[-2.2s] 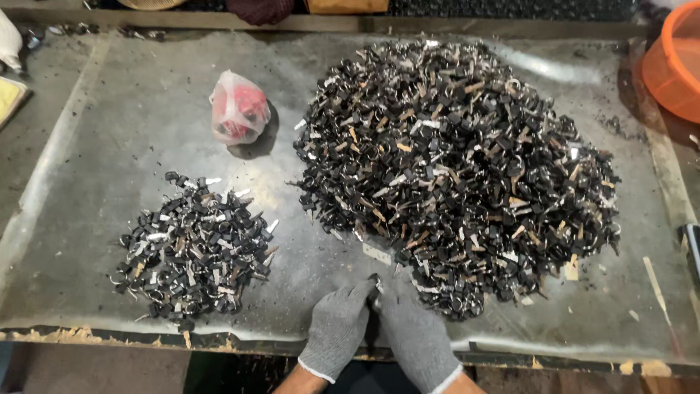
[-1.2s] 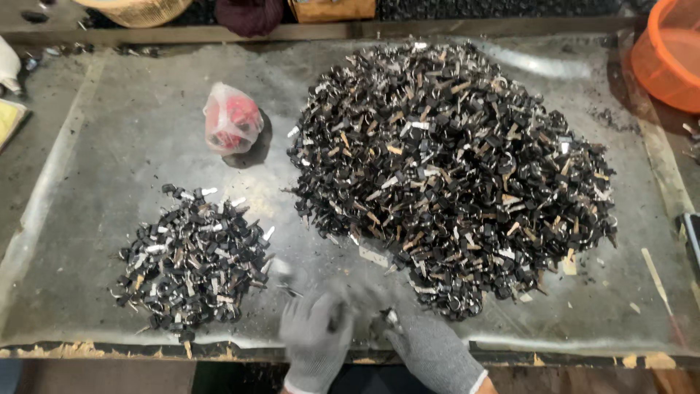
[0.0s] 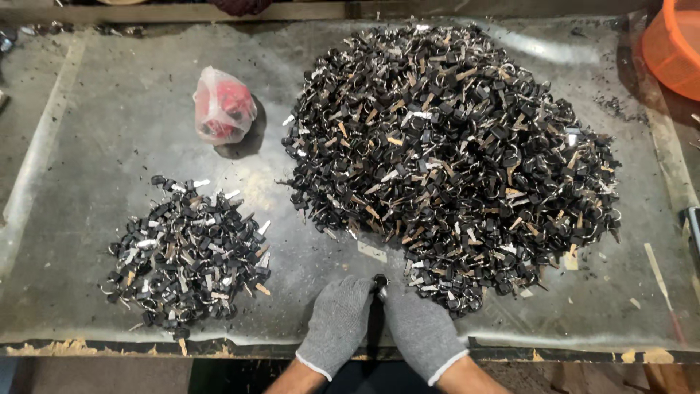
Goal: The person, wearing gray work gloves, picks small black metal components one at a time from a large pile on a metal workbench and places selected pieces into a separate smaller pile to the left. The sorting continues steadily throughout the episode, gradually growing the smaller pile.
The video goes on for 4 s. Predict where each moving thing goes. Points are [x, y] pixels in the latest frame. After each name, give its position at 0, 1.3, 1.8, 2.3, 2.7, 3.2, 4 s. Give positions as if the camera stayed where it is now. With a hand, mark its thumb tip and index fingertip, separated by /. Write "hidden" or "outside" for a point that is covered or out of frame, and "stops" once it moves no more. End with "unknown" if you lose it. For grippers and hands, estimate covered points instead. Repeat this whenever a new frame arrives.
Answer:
small metal trimming blade: [382, 292] [397, 261] [385, 240] [378, 234] [373, 230] [367, 226] [360, 231]
black-headed keys on ring: [378, 282] [390, 246] [378, 233] [369, 216] [368, 213] [366, 218] [362, 217]
left hand: [366, 303]/[370, 285] [378, 259]/[373, 254] [364, 252]/[360, 248] [365, 216]/[369, 203] [357, 228]/[357, 221] [352, 235]/[356, 216] [346, 237]/[354, 216]
right hand: [394, 308]/[401, 298] [407, 270]/[405, 239] [380, 250]/[395, 238] [402, 296]/[391, 287] [370, 243]/[385, 228] [386, 244]/[388, 218] [376, 248]/[379, 231]

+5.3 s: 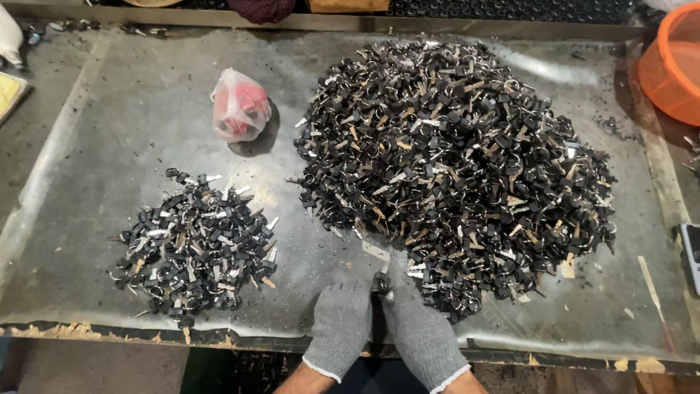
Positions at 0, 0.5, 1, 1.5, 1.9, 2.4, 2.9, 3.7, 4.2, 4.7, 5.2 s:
black-headed keys on ring: [382, 281] [384, 283] [374, 293] [376, 286] [365, 277] [372, 285] [338, 278] [261, 286] stops
left hand: [364, 303]/[362, 287] [368, 298]/[367, 281] [361, 303]/[372, 286] [360, 299]/[365, 283] [360, 296]/[363, 286] [360, 300]/[364, 283] [342, 286]/[337, 273] [373, 295]/[369, 282] [372, 295]/[372, 284] [373, 290]/[375, 281] [368, 302]/[373, 286]
right hand: [390, 306]/[404, 291] [392, 307]/[394, 283] [392, 306]/[397, 299] [387, 305]/[396, 295] [401, 318]/[395, 299] [384, 309]/[393, 297] [388, 320]/[402, 278] [390, 316]/[386, 296] [401, 313]/[405, 299] [386, 305]/[394, 307] [399, 302]/[405, 289]

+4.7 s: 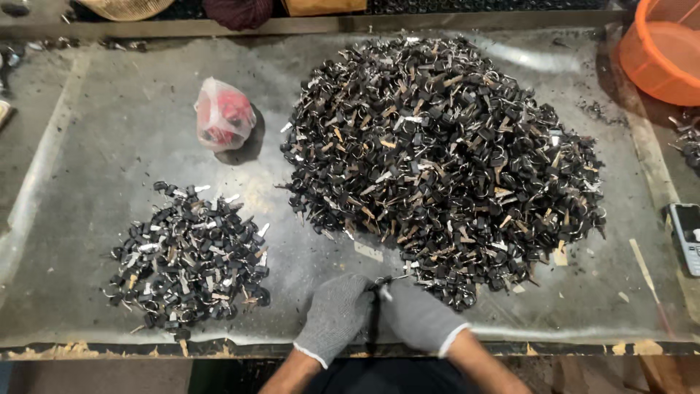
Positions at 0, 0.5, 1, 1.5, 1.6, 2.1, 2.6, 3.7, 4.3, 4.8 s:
small metal trimming blade: [385, 292] [381, 292] [380, 289] [381, 285] [383, 289] [381, 292] [381, 315] [374, 285] [369, 287] [373, 295]
black-headed keys on ring: [382, 283] [378, 286] [378, 277] [371, 273] [373, 273] [379, 276] [370, 280] [377, 272] [373, 265] [368, 274]
left hand: [368, 292]/[370, 283] [365, 305]/[368, 288] [366, 300]/[367, 288] [356, 295]/[357, 269] [361, 297]/[364, 281] [364, 304]/[359, 297] [352, 281]/[368, 266] [360, 293]/[364, 281] [354, 292]/[366, 272] [358, 299]/[354, 291]
right hand: [383, 306]/[391, 307] [396, 302]/[401, 289] [382, 300]/[392, 286] [363, 292]/[367, 255] [388, 304]/[392, 267] [367, 311]/[373, 295] [375, 335]/[380, 321] [381, 299]/[386, 286] [372, 296]/[380, 282] [383, 308]/[387, 264]

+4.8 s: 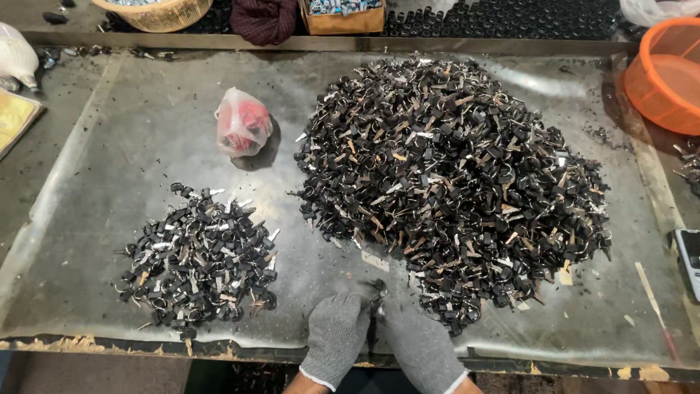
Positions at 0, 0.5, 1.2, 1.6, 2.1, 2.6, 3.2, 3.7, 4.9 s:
small metal trimming blade: [381, 311] [388, 318] [396, 315] [385, 303] [392, 303] [397, 305] [388, 306] [379, 327] [382, 293]
black-headed keys on ring: [376, 289] [353, 299] [273, 283] stops
left hand: [366, 314]/[362, 305] [352, 284]/[351, 282] [374, 304]/[364, 272] [371, 307]/[372, 296] [370, 311]/[372, 298] [362, 322]/[367, 304] [370, 314]/[367, 313] [374, 306]/[380, 286] [369, 307]/[371, 296]
right hand: [391, 324]/[396, 280] [390, 332]/[401, 283] [394, 327]/[382, 300] [392, 314]/[398, 302] [384, 319]/[393, 296] [399, 324]/[406, 308] [393, 309]/[402, 293] [381, 340]/[385, 318] [395, 310]/[399, 296]

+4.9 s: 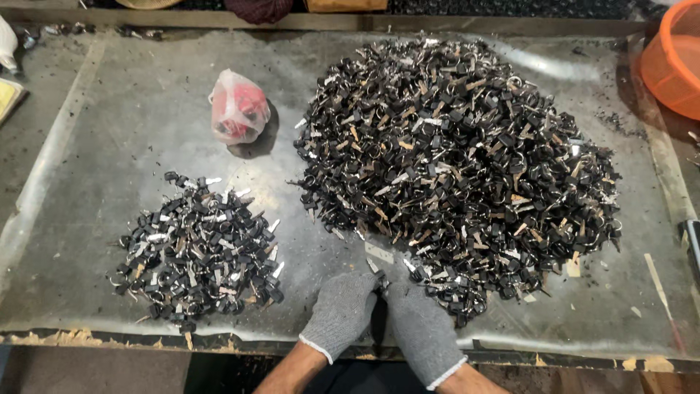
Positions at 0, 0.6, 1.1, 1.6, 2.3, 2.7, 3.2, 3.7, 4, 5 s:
small metal trimming blade: [385, 285] [386, 293] [391, 295] [381, 299] [382, 304] [387, 295] [390, 307] [390, 301] [391, 296] [388, 292]
black-headed keys on ring: [378, 277] [380, 276] [385, 278] [380, 273] [382, 278] [386, 284] [276, 261] stops
black-headed keys on ring: hidden hidden hidden hidden hidden hidden hidden [402, 290] [381, 276] [384, 277]
left hand: [372, 299]/[374, 287] [373, 297]/[373, 289] [370, 304]/[373, 290] [365, 308]/[372, 282] [369, 307]/[361, 306] [372, 306]/[366, 306] [402, 274]/[407, 260] [395, 292]/[398, 280] [371, 297]/[371, 279] [372, 300]/[375, 285]
right hand: [398, 302]/[402, 288] [394, 304]/[406, 259] [382, 312]/[398, 269] [394, 311]/[392, 285] [389, 310]/[393, 273] [399, 306]/[406, 286] [393, 320]/[399, 281] [415, 332]/[409, 308] [392, 312]/[395, 290] [400, 303]/[409, 286]

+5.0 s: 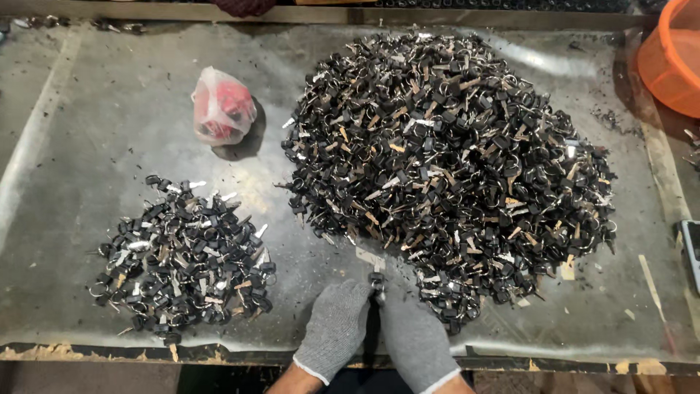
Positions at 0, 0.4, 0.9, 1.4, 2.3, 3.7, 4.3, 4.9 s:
small metal trimming blade: [381, 295] [384, 298] [388, 300] [386, 296] [390, 309] [381, 303] stops
left hand: [363, 304]/[367, 289] [360, 302]/[371, 285] [361, 306]/[360, 294] [366, 310]/[363, 305] [369, 303]/[364, 288] [364, 309]/[363, 297] [366, 309]/[367, 299] [365, 314]/[367, 302]
right hand: [392, 306]/[402, 289] [393, 309]/[394, 268] [394, 318]/[403, 282] [384, 311]/[397, 285] [393, 326]/[403, 277] [403, 309]/[396, 273] [383, 313]/[392, 298] [385, 321]/[392, 275]

